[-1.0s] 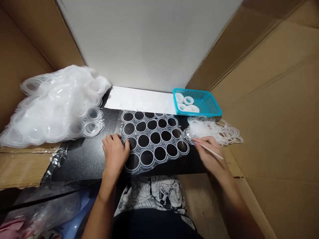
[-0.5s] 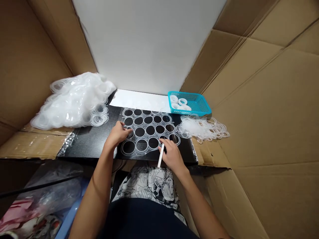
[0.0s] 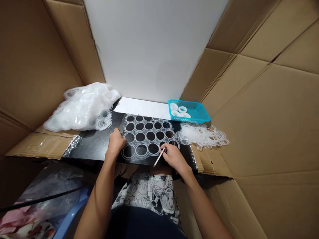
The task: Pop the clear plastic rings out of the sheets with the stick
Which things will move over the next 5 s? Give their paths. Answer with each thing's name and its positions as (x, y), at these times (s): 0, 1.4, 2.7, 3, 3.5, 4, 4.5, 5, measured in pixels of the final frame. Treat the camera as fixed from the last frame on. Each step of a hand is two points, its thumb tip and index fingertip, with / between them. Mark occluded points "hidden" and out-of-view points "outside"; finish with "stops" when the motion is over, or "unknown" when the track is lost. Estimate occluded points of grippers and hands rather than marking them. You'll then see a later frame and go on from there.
white stick tool: (159, 157) (146, 148) hidden (197, 149) (201, 197) (175, 132) (166, 126) (165, 125)
clear plastic sheet of rings: (148, 137) (145, 126) (147, 111) (148, 119) (145, 147) (145, 141) stops
left hand: (123, 138)/(122, 133) (132, 119)/(130, 123) (130, 88)/(128, 90) (123, 110)/(119, 111) (125, 175)/(125, 166) (124, 175)/(128, 162) (158, 144)/(160, 140) (159, 145)/(160, 141)
right hand: (160, 151)/(160, 151) (142, 140)/(145, 139) unknown

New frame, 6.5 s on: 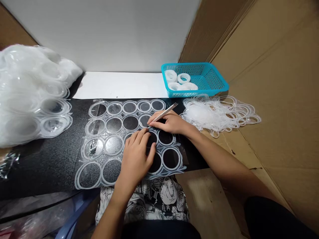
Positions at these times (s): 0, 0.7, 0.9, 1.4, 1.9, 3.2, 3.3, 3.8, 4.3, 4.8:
white stick tool: (163, 114) (152, 99) (170, 88) (244, 119) (182, 108) (220, 95) (234, 108) (175, 95) (175, 98) (172, 113)
left hand: (153, 143)/(153, 135) (154, 143)/(153, 135) (154, 145)/(154, 138) (179, 148)/(172, 131) (177, 147)/(172, 132) (176, 147)/(172, 133) (176, 147)/(172, 133) (178, 143)/(174, 130) (170, 131)/(167, 118) (171, 130)/(163, 115)
right hand: (150, 124)/(147, 126) (148, 95)/(142, 94) (162, 90)/(158, 91) (207, 122)/(201, 125) (168, 118)/(165, 120) (193, 94)/(187, 93) (207, 106)/(201, 107) (164, 105)/(160, 107) (163, 105)/(160, 107) (162, 110)/(156, 109)

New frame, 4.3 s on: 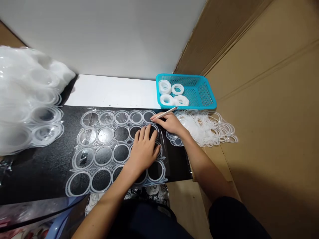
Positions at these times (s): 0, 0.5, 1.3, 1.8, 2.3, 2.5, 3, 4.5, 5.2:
white stick tool: (165, 114) (161, 127) (203, 126) (157, 116) (148, 119) (146, 129) (143, 104) (157, 113) (248, 128)
left hand: (158, 144)/(156, 131) (159, 143)/(153, 128) (155, 143)/(155, 133) (144, 143)/(142, 132) (145, 141)/(142, 131) (146, 141)/(142, 129) (146, 141)/(141, 131) (122, 123)/(117, 115) (120, 133)/(119, 123)
right hand: (153, 119)/(150, 120) (152, 123)/(147, 122) (184, 118)/(179, 118) (144, 120)/(139, 121) (137, 122)/(133, 123) (137, 124)/(133, 123) (138, 99)/(134, 97) (145, 110)/(140, 110) (214, 127)/(210, 129)

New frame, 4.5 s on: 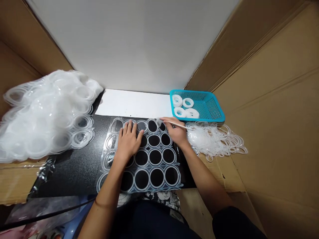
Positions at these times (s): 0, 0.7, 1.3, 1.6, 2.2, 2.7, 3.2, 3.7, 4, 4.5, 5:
white stick tool: (175, 124) (256, 140) (154, 121) (155, 122) (153, 124) (153, 125) (148, 114) (223, 146) (175, 133) (139, 121) (136, 132)
left hand: (142, 131)/(136, 124) (142, 140)/(140, 131) (145, 147)/(146, 139) (146, 146)/(146, 138) (147, 146)/(146, 136) (147, 146)/(146, 136) (148, 145)/(145, 136) (146, 145)/(145, 137) (139, 147)/(138, 139) (134, 149)/(134, 141) (136, 147)/(134, 137)
right hand: (165, 121)/(160, 120) (226, 138)/(222, 140) (143, 127)/(141, 129) (144, 127)/(141, 129) (144, 128)/(140, 130) (143, 129)/(140, 131) (146, 111)/(140, 108) (209, 139)/(206, 137) (159, 132)/(154, 131) (129, 127)/(127, 130) (129, 131)/(126, 132)

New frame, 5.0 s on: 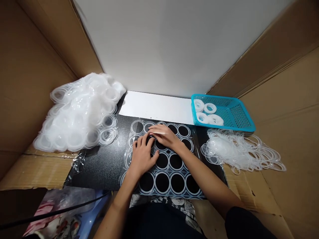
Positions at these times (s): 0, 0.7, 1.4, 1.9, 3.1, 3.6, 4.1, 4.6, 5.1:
white stick tool: (158, 135) (190, 112) (207, 147) (179, 130) (176, 102) (172, 102) (210, 150) (206, 151) (205, 172)
clear plastic sheet of rings: (161, 157) (161, 157) (161, 157) (159, 154) (158, 132) (156, 126) stops
left hand: (157, 150)/(155, 139) (157, 150)/(155, 140) (140, 126)/(137, 119) (143, 123)/(142, 118) (131, 93)/(132, 91) (138, 96)/(136, 84) (192, 177)/(194, 169) (194, 178)/(196, 167) (194, 175)/(194, 163)
right hand: (151, 132)/(147, 134) (180, 109)/(176, 107) (199, 138)/(192, 132) (176, 126)/(174, 124) (178, 95)/(175, 96) (172, 99)/(168, 95) (193, 154)/(189, 153) (194, 156)/(190, 157) (193, 162)/(185, 158)

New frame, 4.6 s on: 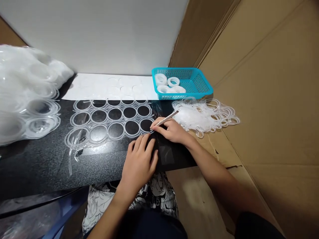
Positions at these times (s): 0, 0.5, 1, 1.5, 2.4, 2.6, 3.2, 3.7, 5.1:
white stick tool: (165, 119) (166, 141) (149, 102) (141, 92) (167, 122) (160, 124) (155, 137) (162, 129) (149, 124)
left hand: (155, 150)/(158, 140) (156, 148)/(156, 136) (156, 149)/(156, 138) (155, 149)/(155, 138) (152, 149)/(153, 139) (151, 150)/(153, 140) (151, 150)/(153, 140) (151, 151)/(152, 142) (140, 151)/(143, 144)
right hand: (153, 127)/(151, 130) (153, 133)/(145, 132) (143, 100)/(137, 100) (134, 93)/(133, 95) (153, 128)/(149, 131) (147, 129)/(143, 132) (145, 129)/(141, 127) (148, 130)/(144, 130) (135, 125)/(130, 126)

